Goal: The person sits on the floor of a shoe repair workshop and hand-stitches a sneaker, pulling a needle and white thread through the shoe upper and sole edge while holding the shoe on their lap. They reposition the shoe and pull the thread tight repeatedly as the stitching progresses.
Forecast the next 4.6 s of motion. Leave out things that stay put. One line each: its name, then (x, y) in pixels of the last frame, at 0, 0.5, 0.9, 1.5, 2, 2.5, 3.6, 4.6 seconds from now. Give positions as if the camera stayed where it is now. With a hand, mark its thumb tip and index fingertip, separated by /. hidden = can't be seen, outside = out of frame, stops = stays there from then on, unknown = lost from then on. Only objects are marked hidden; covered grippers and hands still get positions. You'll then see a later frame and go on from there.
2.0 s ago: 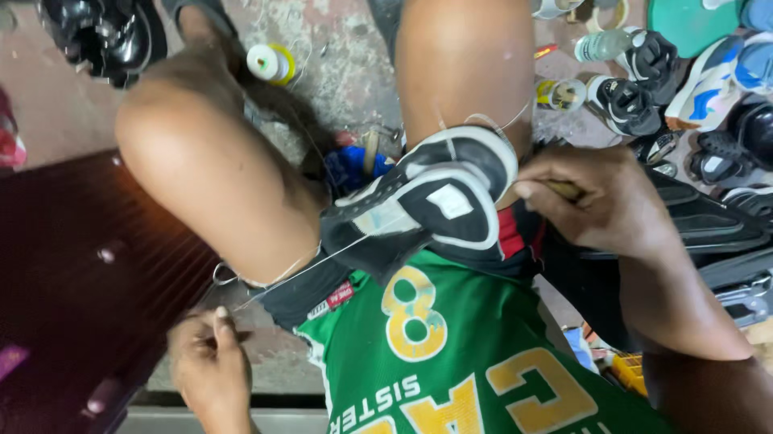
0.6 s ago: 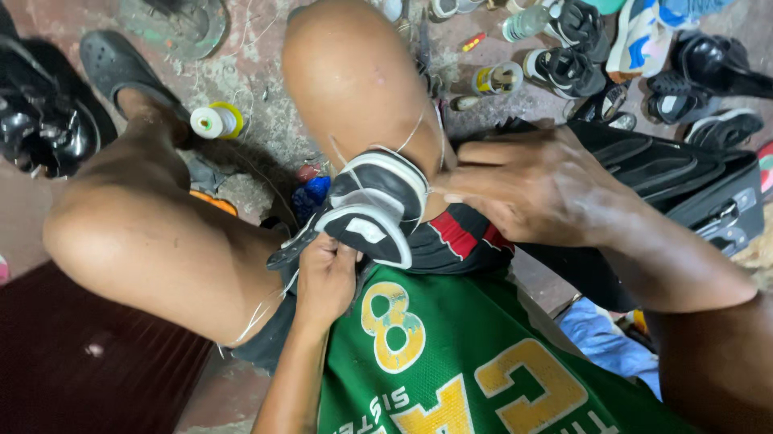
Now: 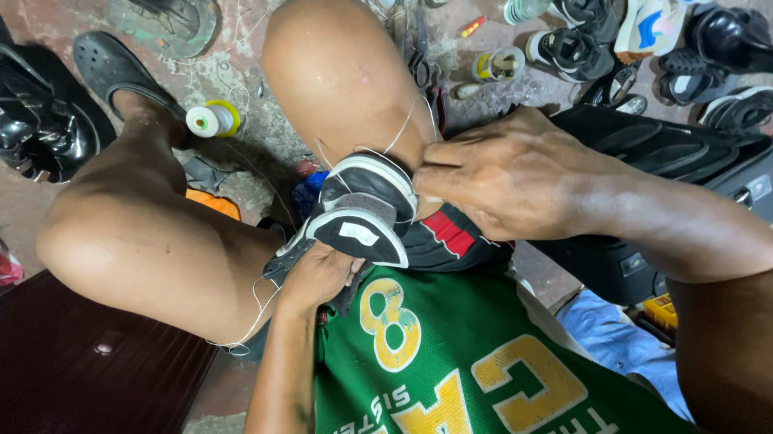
black and white sneaker: (356, 215) (352, 221) (337, 223) (339, 230) (329, 243) stops
wooden-handled stitching awl: hidden hidden hidden (466, 182) (496, 206) (500, 216) (623, 265) hidden
white stitching thread: (263, 309) (255, 316) (243, 323) (418, 199) (430, 207) (431, 241) (462, 263) (440, 284)
left hand: (357, 234)/(361, 257) (355, 248)/(352, 271) (350, 249)/(349, 267) (340, 250)/(349, 255) (277, 332)/(246, 326) (424, 273)/(423, 258) (468, 284)/(440, 209) (481, 309)/(401, 220)
right hand: (461, 199)/(427, 185) (450, 214)/(421, 200) (427, 220)/(406, 203) (431, 212)/(504, 184) (466, 238)/(533, 204) (460, 234)/(448, 208) (559, 307)/(588, 282) (627, 94)/(644, 48)

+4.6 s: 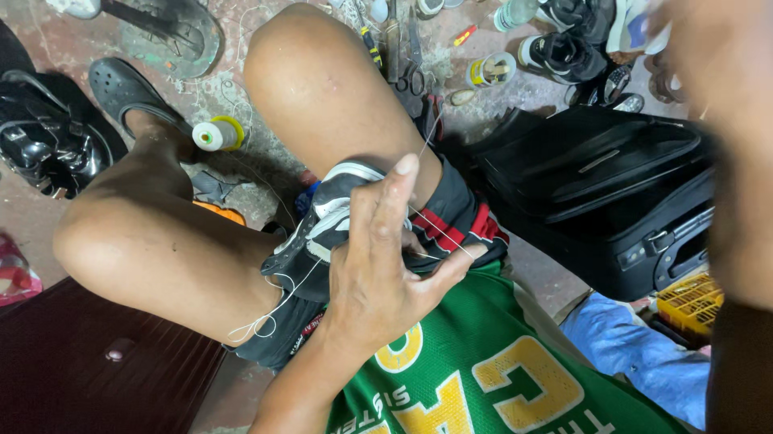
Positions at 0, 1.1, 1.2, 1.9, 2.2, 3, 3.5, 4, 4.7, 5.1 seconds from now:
black and white sneaker: (329, 219) (337, 231) (336, 230) (341, 231) (341, 227) (342, 234) (313, 234) (331, 237) (309, 266) (313, 269)
wooden-handled stitching awl: hidden (435, 192) (440, 190) (434, 202) (431, 202) (475, 199) (374, 223) (414, 155) (377, 250) (372, 256)
white stitching thread: (441, 231) (314, 281) (299, 284) (263, 330) (332, 264) (416, 211) (252, 326) (256, 318) (382, 190) (383, 185)
left hand: (479, 253)/(401, 158) (312, 294)/(303, 305) (276, 320)/(273, 335) (330, 286)/(317, 259) (331, 266)/(317, 296) (330, 263)/(337, 263) (335, 262)/(323, 285) (302, 282)/(332, 245) (249, 288)/(276, 260) (258, 302)/(284, 277)
right hand: (600, 48)/(612, 6) (393, 224)/(390, 162) (397, 219)/(397, 160) (396, 226)/(394, 169) (392, 229)/(390, 166) (439, 213)/(450, 213) (343, 213)/(368, 212) (408, 166)/(409, 184) (404, 249)/(374, 233) (399, 254)/(366, 237)

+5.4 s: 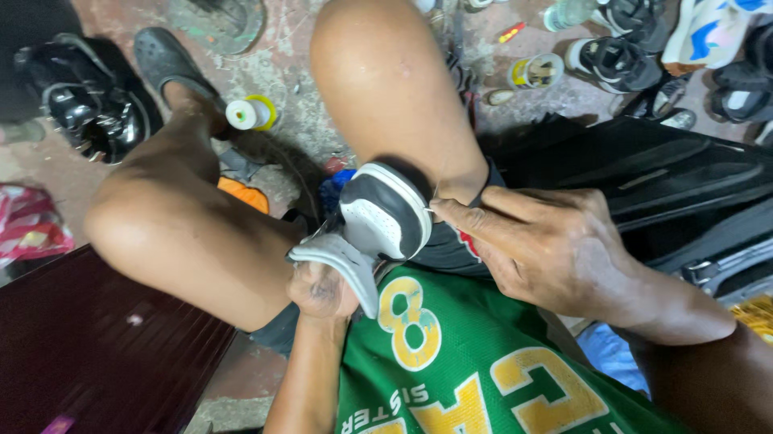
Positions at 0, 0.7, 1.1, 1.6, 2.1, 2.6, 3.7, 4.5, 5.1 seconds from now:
black and white sneaker: (368, 231) (380, 239) (374, 236) (362, 244) (359, 241) (376, 224) (352, 219) (358, 207) (355, 207)
wooden-handled stitching awl: (440, 216) (478, 200) (498, 192) (501, 187) (487, 200) hidden hidden hidden hidden
white stitching thread: (435, 193) (461, 147) (309, 303) (270, 340) (352, 282) (302, 288) (444, 168) (452, 147) (449, 159)
left hand: (312, 271)/(330, 262) (357, 276)/(384, 256) (256, 342)/(274, 353) (333, 314)/(322, 289) (322, 301)/(332, 292) (378, 250)/(379, 257) (353, 252)/(360, 243) (349, 234)/(358, 226) (352, 236)/(363, 222)
right hand: (478, 233)/(442, 203) (459, 224)/(456, 203) (467, 199)/(462, 195) (471, 199)/(468, 191) (472, 208)/(452, 190) (473, 221)/(445, 210) (457, 226)/(447, 212) (469, 210)/(447, 188) (459, 207)/(448, 188)

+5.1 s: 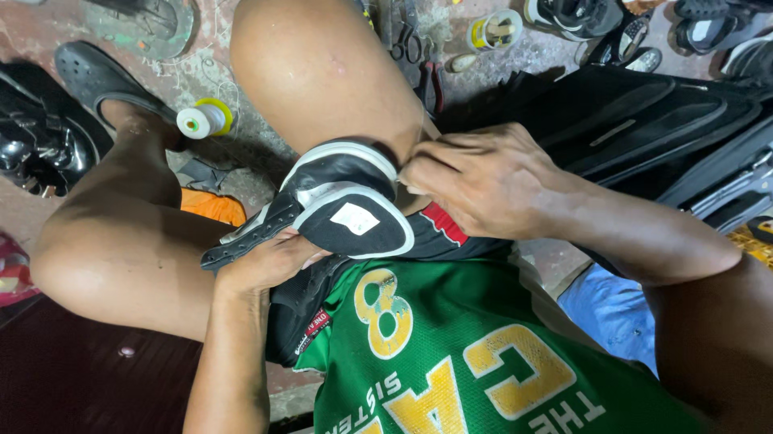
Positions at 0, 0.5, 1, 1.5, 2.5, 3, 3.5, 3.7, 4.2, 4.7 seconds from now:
black and white sneaker: (324, 211) (323, 210) (330, 207) (330, 207) hidden hidden (363, 198) (311, 185) (288, 203) (296, 199)
wooden-handled stitching awl: hidden (420, 176) (497, 143) (471, 177) hidden hidden (470, 167) (433, 161) (415, 141) (420, 146)
white stitching thread: (418, 139) (413, 177) (430, 167) (435, 197) (447, 135) (449, 107) (422, 143) (411, 158) (217, 291) (206, 314)
left hand: (330, 236)/(339, 219) (328, 234)/(334, 224) (294, 287)/(278, 261) (428, 198)/(434, 176) unknown
right hand: (431, 195)/(417, 178) (422, 184)/(447, 168) (459, 170)/(520, 138) (453, 221)/(482, 178) (519, 119)/(529, 109) (500, 176)/(476, 140) (458, 201)/(452, 139) (391, 203)/(392, 118) (381, 153)/(391, 96) (378, 163)/(384, 107)

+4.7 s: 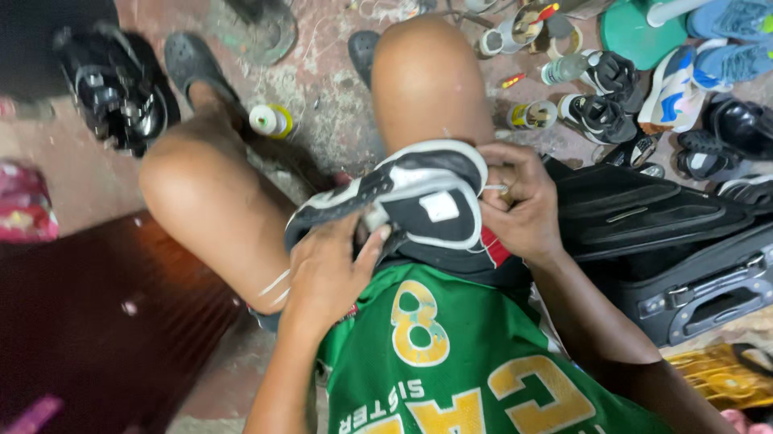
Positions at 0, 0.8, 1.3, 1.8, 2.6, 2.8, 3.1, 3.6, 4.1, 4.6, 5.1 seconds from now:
black and white sneaker: (399, 203) (403, 196) (405, 201) (398, 175) (414, 192) (399, 196) (373, 209) (388, 203) (398, 200) stops
wooden-handled stitching awl: (505, 190) (551, 215) (592, 185) (475, 179) (624, 133) (566, 160) (468, 206) (467, 199) (495, 185) (513, 185) (532, 184)
white stitching thread: (278, 287) (487, 220) (512, 195) (373, 218) (515, 137) (479, 161) (465, 165) (467, 154) (466, 145) (473, 140) (314, 265)
left hand: (380, 233)/(366, 208) (329, 234)/(338, 253) (376, 227)/(368, 237) (359, 223)/(333, 253) (345, 214)/(369, 204) (313, 206)/(343, 197) (294, 229)/(312, 218) (322, 233)/(346, 206) (385, 239)/(404, 218) (354, 243)/(366, 221) (212, 321)/(198, 327)
right hand: (462, 197)/(484, 152) (510, 241)/(518, 154) (558, 186)/(556, 197) (456, 162)/(472, 172) (646, 103)/(615, 120) (555, 179)/(540, 168) (487, 209)/(466, 189) (493, 220)/(467, 186) (510, 205)/(498, 187) (489, 190)/(493, 183) (502, 191)/(500, 186)

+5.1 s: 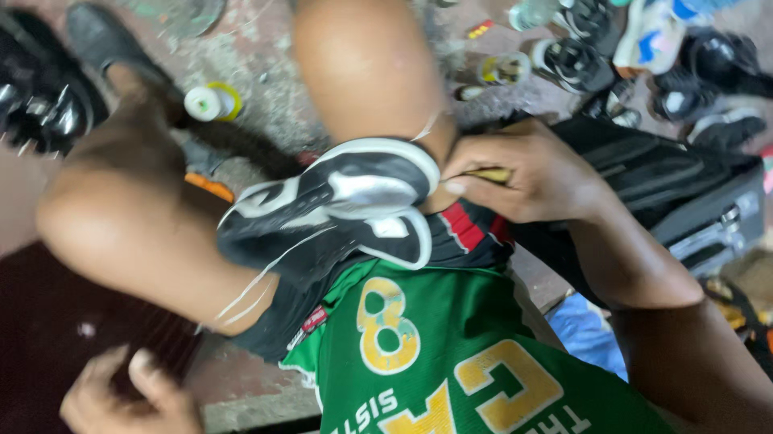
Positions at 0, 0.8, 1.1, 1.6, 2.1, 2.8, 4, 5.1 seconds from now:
black and white sneaker: (336, 203) (334, 205) (331, 200) (329, 202) (331, 203) (305, 199) stops
wooden-handled stitching awl: (486, 175) (495, 178) hidden hidden hidden (520, 183) hidden (476, 201)
white stitching thread: (266, 272) (309, 252) (422, 117) (421, 120) (421, 121) (456, 184) (453, 182) (414, 195)
left hand: (153, 355)/(138, 363) (279, 251)/(295, 251) (333, 215)/(338, 218) (340, 232)/(350, 214) (333, 219)/(335, 213) (330, 266)/(321, 256) (393, 218)/(390, 181) (389, 200)/(401, 170)
right hand: (453, 185)/(450, 179) (459, 183)/(453, 177) (449, 194)/(446, 186) (436, 202)/(445, 186) (452, 196)/(463, 184) (488, 206)/(545, 179) (584, 106)/(593, 84) (488, 189)/(480, 158)

